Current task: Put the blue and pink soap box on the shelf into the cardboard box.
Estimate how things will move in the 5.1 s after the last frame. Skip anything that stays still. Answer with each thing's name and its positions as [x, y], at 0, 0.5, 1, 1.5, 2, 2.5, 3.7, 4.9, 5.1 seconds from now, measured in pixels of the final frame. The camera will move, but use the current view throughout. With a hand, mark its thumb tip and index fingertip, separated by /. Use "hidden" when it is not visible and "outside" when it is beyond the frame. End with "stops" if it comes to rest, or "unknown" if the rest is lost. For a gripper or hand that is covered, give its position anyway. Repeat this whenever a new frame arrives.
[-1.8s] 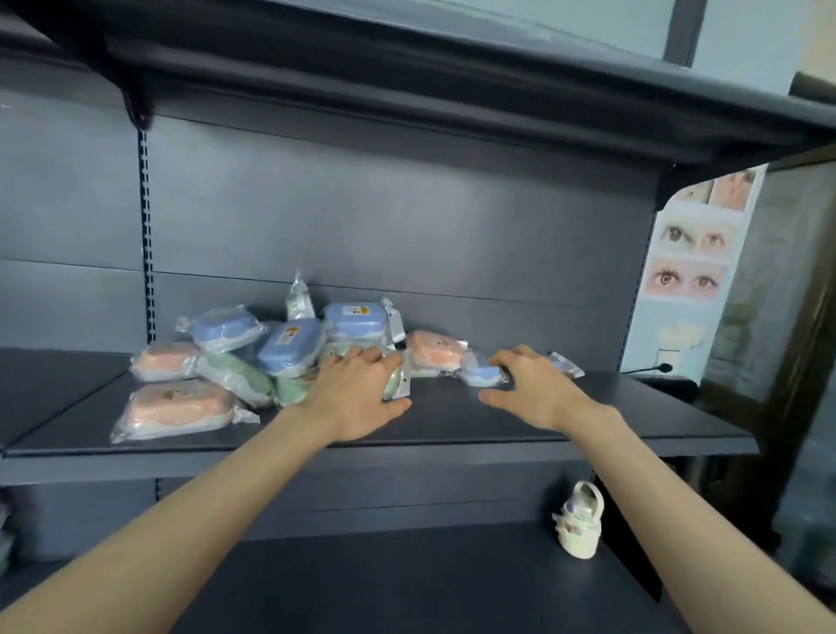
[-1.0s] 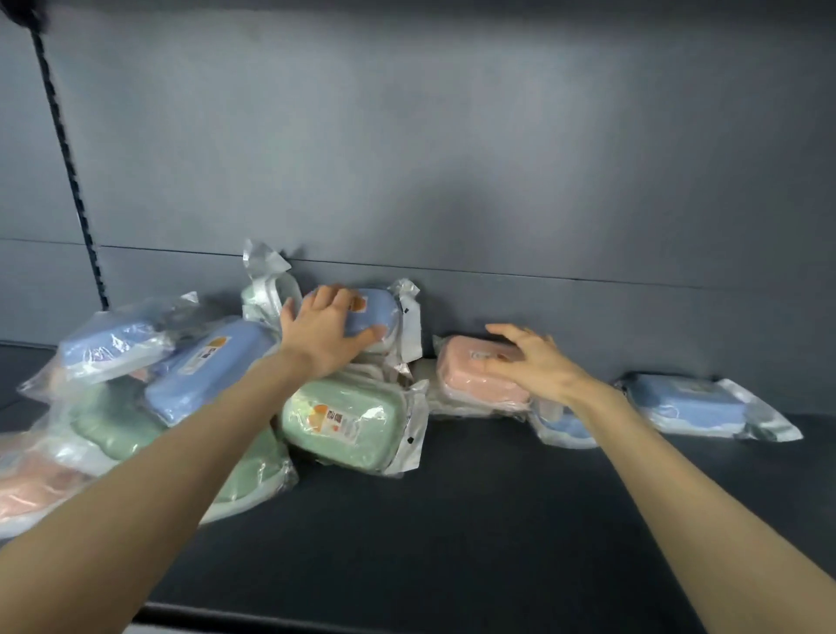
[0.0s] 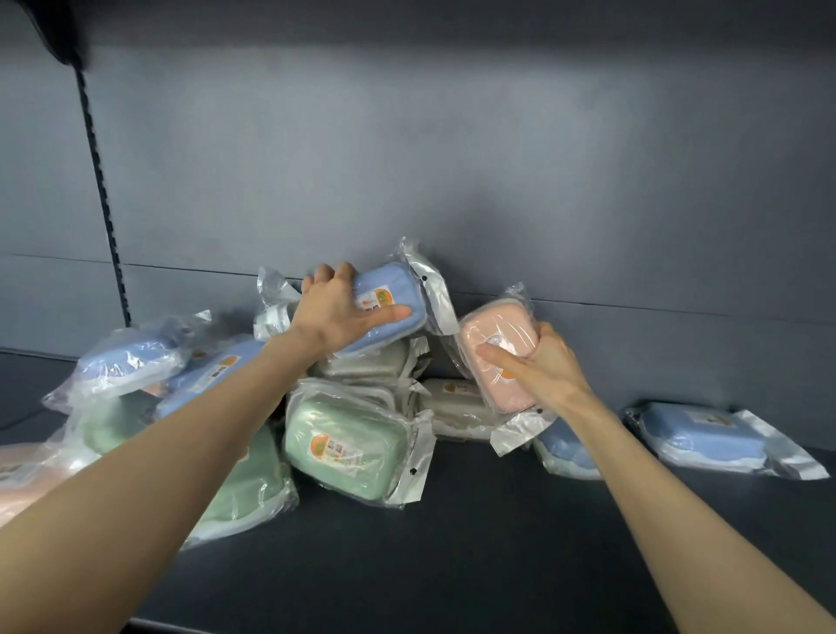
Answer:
blue soap box: [379, 307] [284, 313] hidden hidden hidden outside outside hidden hidden
pink soap box: [502, 354] [502, 395] hidden hidden hidden outside outside hidden hidden
left hand: [409, 309]/[356, 284] [302, 329]/[245, 278] unknown
right hand: [474, 347]/[514, 331] [454, 357]/[540, 341] unknown

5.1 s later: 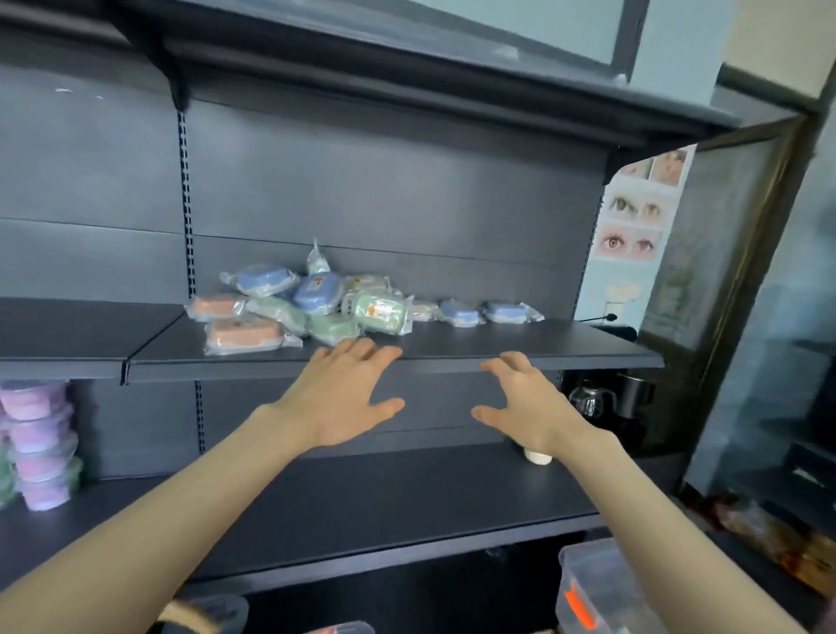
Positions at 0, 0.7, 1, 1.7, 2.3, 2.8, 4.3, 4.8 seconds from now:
blue soap box: [458, 312] [458, 312] [458, 312] [464, 310] [471, 311] [477, 304] outside outside
blue soap box: [506, 312] [506, 312] [506, 312] [501, 312] [510, 312] [526, 299] outside outside
left hand: [407, 392]/[403, 336] [486, 313]/[475, 297] [480, 307]/[459, 299] [472, 306]/[449, 306] [477, 311]/[460, 299] [493, 313]/[461, 294] outside outside
right hand: [472, 406]/[479, 363] [520, 318]/[524, 299] [509, 314]/[514, 302] [499, 303]/[504, 303] [503, 310]/[521, 310] [514, 304]/[523, 303] outside outside

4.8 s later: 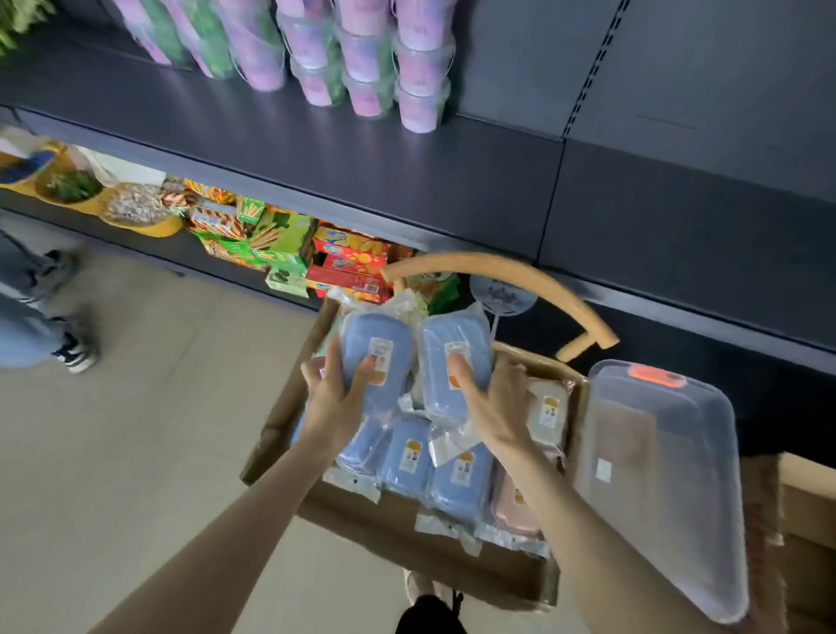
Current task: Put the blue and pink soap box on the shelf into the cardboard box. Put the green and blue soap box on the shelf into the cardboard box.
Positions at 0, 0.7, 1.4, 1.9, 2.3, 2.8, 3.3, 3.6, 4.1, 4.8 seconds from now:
blue soap box: [375, 362] [346, 334] [342, 332] [349, 338] stops
blue soap box: [456, 365] [393, 351] [390, 351] stops
left hand: [366, 356]/[344, 330] [339, 322]/[329, 311] [336, 332]/[326, 323] [402, 291]/[412, 260] unknown
right hand: [452, 351]/[476, 354] [385, 332]/[420, 341] [377, 343]/[418, 333] [485, 327]/[511, 294] unknown

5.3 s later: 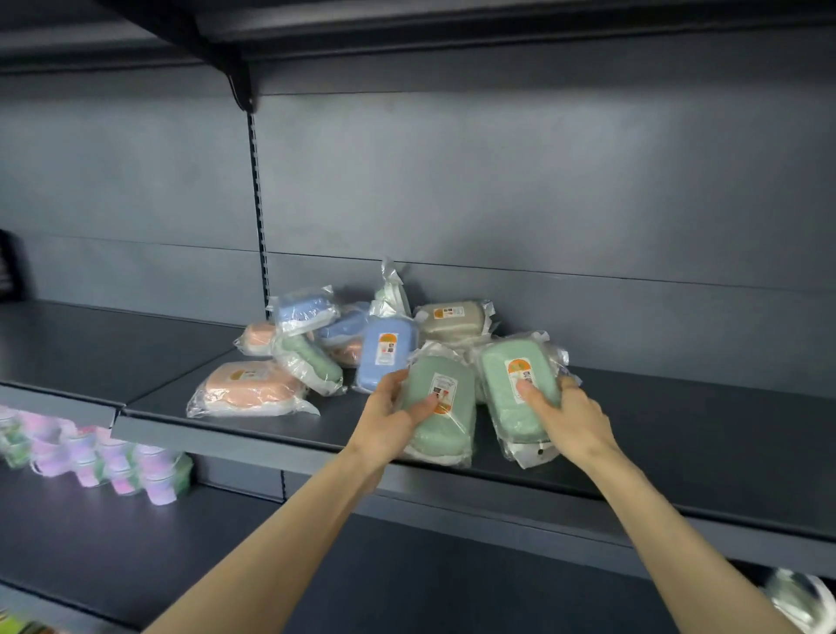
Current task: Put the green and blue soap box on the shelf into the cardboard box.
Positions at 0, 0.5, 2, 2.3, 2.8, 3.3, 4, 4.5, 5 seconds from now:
green soap box: [440, 407] [351, 414] outside outside outside outside outside stops
green soap box: [520, 390] [463, 437] outside outside outside outside outside outside outside
left hand: [437, 400]/[423, 377] [297, 418]/[287, 370] outside outside outside outside outside outside outside
right hand: [521, 377]/[540, 388] [446, 442]/[488, 419] outside outside outside outside outside outside outside

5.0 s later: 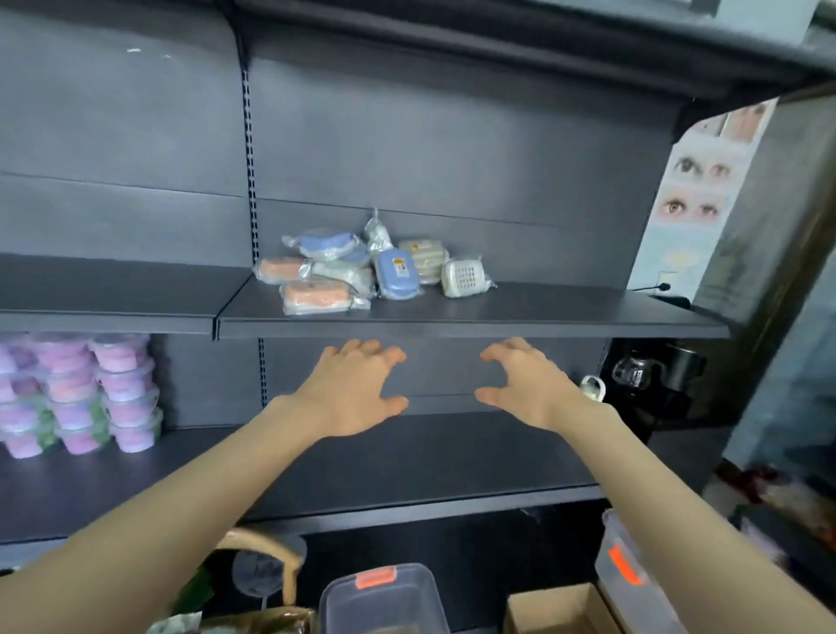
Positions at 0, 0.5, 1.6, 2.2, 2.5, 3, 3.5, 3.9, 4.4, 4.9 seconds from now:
blue soap box: [396, 272] [396, 272] [419, 274] [454, 277] [462, 277] [501, 285] [504, 439] outside outside outside
grey soap box: [464, 277] [464, 277] [466, 274] [488, 283] [493, 282] [527, 297] [560, 424] [419, 593] outside outside
left hand: [410, 391]/[407, 346] [458, 296]/[447, 269] [428, 272]/[387, 264] [457, 279]/[427, 271] [460, 279]/[437, 274] [495, 297]/[462, 274] [480, 433]/[430, 413] [308, 620]/[251, 586] outside outside
right hand: [475, 388]/[479, 351] [504, 285]/[505, 261] [456, 273]/[461, 260] [484, 278]/[494, 279] [487, 286]/[498, 273] [519, 315]/[529, 283] [537, 414]/[534, 388] [406, 556]/[410, 516] outside outside

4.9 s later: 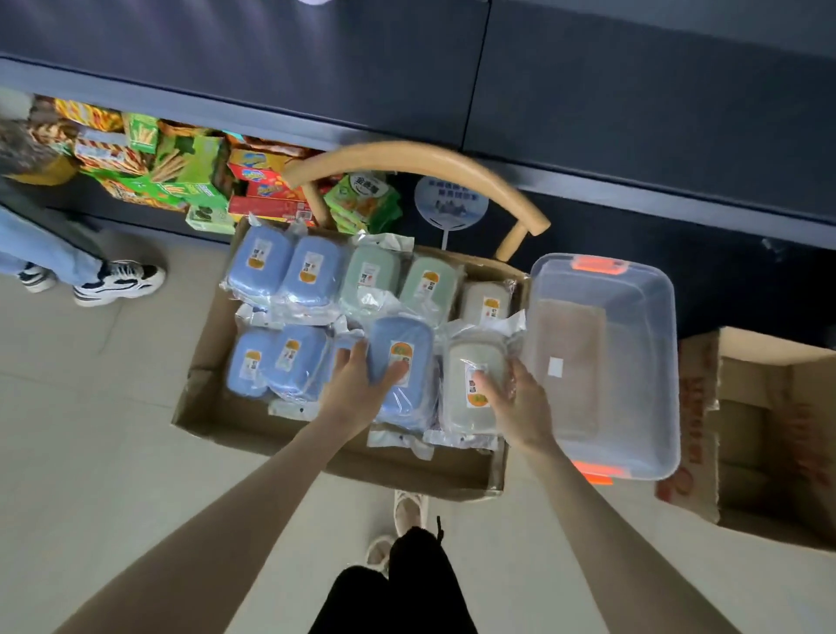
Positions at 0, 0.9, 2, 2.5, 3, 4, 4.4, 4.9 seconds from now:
blue soap box: [400, 366] [349, 360] [331, 446] hidden hidden hidden hidden hidden
grey soap box: [474, 387] [442, 379] [492, 474] hidden hidden hidden hidden hidden
left hand: [401, 359]/[374, 345] [354, 358]/[332, 346] [612, 231]/[613, 151] unknown
right hand: [474, 368]/[489, 358] [450, 372]/[476, 345] [771, 292]/[803, 212] unknown

